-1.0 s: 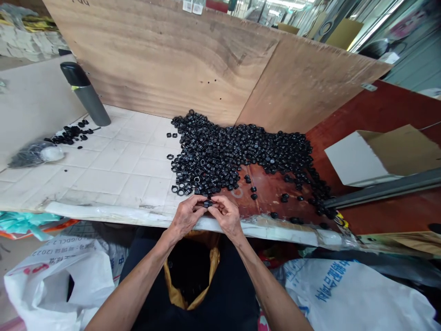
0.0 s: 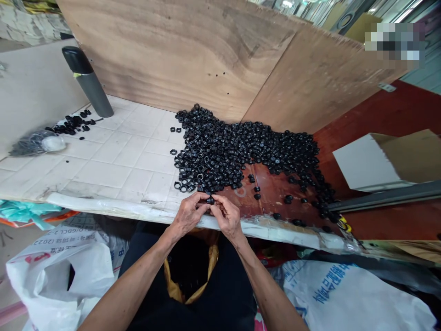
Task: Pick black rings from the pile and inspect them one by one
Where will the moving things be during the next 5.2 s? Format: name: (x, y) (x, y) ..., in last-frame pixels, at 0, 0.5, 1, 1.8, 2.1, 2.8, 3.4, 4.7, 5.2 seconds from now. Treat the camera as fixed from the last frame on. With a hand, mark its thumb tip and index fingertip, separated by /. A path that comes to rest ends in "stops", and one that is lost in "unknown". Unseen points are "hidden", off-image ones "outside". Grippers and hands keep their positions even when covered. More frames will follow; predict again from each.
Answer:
small black ring: (210, 200) (208, 201) (211, 206) (202, 226) hidden hidden hidden hidden hidden
left hand: (209, 205)/(211, 200) (207, 205)/(210, 199) (209, 209)/(213, 203) (201, 232)/(205, 229) (202, 217)/(199, 218) (209, 206)/(204, 199) (202, 203)/(207, 195) (207, 205)/(212, 200) (206, 204)/(211, 200)
right hand: (214, 204)/(212, 197) (217, 204)/(214, 211) (216, 203)/(213, 207) (205, 229)/(206, 230) (215, 206)/(216, 204) (220, 192)/(219, 185) (211, 203)/(209, 195) (213, 201)/(210, 200) (211, 202)/(211, 207)

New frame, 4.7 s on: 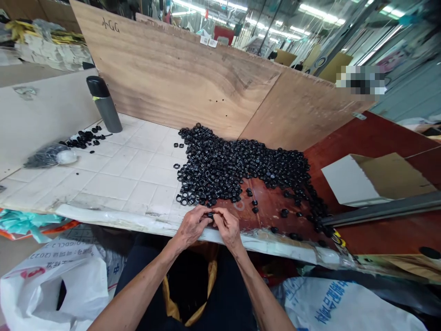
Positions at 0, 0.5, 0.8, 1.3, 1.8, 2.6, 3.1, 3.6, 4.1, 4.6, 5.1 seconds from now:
small black ring: (210, 215) (209, 214) (209, 213) (210, 214) (211, 212) (210, 212) (209, 217) (208, 232) (203, 240) hidden hidden
left hand: (209, 218)/(214, 213) (209, 217)/(213, 213) (208, 216)/(213, 211) (209, 216)/(213, 214) (209, 215)/(213, 214) (209, 215)/(212, 211) (208, 219)/(213, 215) (200, 235)/(209, 229) (200, 245)/(204, 242) (207, 210)/(208, 207) (203, 213)/(205, 205)
right hand: (216, 214)/(212, 213) (213, 215)/(213, 220) (213, 216)/(209, 213) (212, 216)/(212, 213) (213, 216)/(216, 208) (217, 214)/(214, 220) (212, 218)/(213, 220) (209, 230)/(214, 235) (204, 231)/(208, 240) (215, 204)/(213, 199) (217, 205)/(217, 201)

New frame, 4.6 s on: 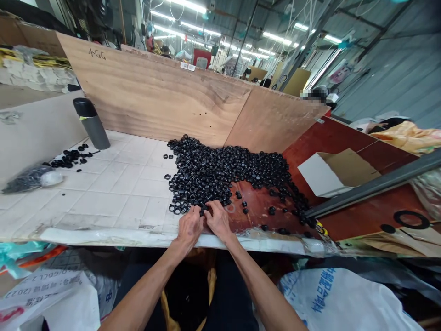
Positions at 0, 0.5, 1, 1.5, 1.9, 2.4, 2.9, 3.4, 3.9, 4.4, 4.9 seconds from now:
right hand: (207, 211)/(205, 206) (209, 211)/(209, 207) (205, 217)/(205, 214) (205, 216)/(205, 213) (204, 215)/(204, 213) (205, 216)/(204, 215) (204, 214)/(206, 205) (204, 216)/(203, 214) (203, 214)/(203, 210) (207, 219)/(207, 229) (207, 220)/(205, 223)

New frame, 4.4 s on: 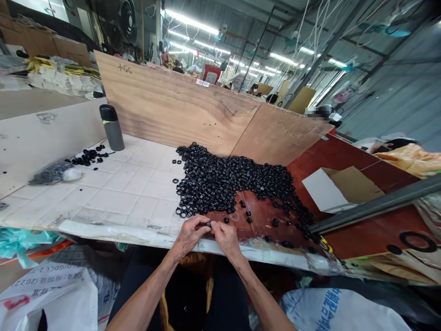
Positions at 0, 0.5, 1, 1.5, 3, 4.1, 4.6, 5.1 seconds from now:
small black ring: (209, 223) (211, 225) (204, 235) (199, 240) hidden hidden hidden hidden
left hand: (209, 228)/(210, 224) (209, 228)/(211, 223) (205, 239)/(205, 235) (200, 246)/(199, 242) (198, 222)/(201, 211) (193, 218)/(197, 211) (192, 215)/(195, 215) (195, 223)/(198, 220)
right hand: (214, 223)/(213, 234) (214, 224)/(212, 228) (210, 233)/(205, 232) (203, 242)/(200, 244) (241, 221)/(249, 215) (198, 232)/(200, 231) (205, 225)/(206, 218) (202, 228)/(199, 219)

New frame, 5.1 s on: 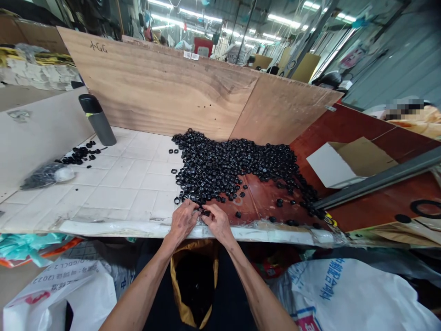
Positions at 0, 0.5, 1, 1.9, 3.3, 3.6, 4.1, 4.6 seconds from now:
small black ring: (199, 210) (204, 212) (203, 211) (202, 211) (200, 208) (201, 209) (200, 219) (195, 229)
left hand: (197, 211)/(200, 209) (202, 211)/(200, 205) (204, 215)/(204, 209) (203, 215)/(205, 209) (200, 212)/(201, 207) (201, 212)/(201, 207) (202, 224)/(202, 218) (196, 235)/(197, 226)
right hand: (204, 216)/(201, 208) (207, 214)/(206, 209) (205, 212)/(205, 211) (205, 213)/(204, 210) (208, 210)/(206, 221) (204, 213)/(204, 217) (205, 219)/(202, 221) (200, 232)/(197, 233)

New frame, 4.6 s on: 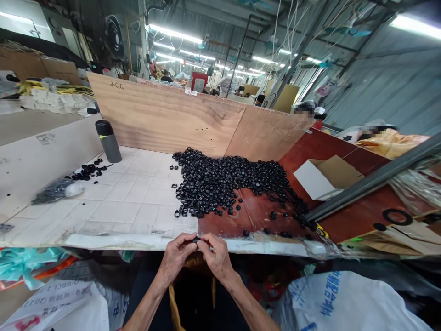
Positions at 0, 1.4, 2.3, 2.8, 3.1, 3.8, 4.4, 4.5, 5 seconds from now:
small black ring: hidden (194, 217) (198, 223) stops
left hand: (197, 245)/(197, 237) (191, 219)/(195, 216) (197, 227)/(198, 217) (197, 231)/(198, 222) stops
right hand: (201, 242)/(197, 244) (204, 220)/(203, 218) (206, 226)/(204, 223) (204, 227)/(202, 224) (203, 227)/(202, 221) (203, 224)/(200, 226) (203, 225)/(199, 225) (203, 226)/(200, 227) (203, 228)/(201, 233)

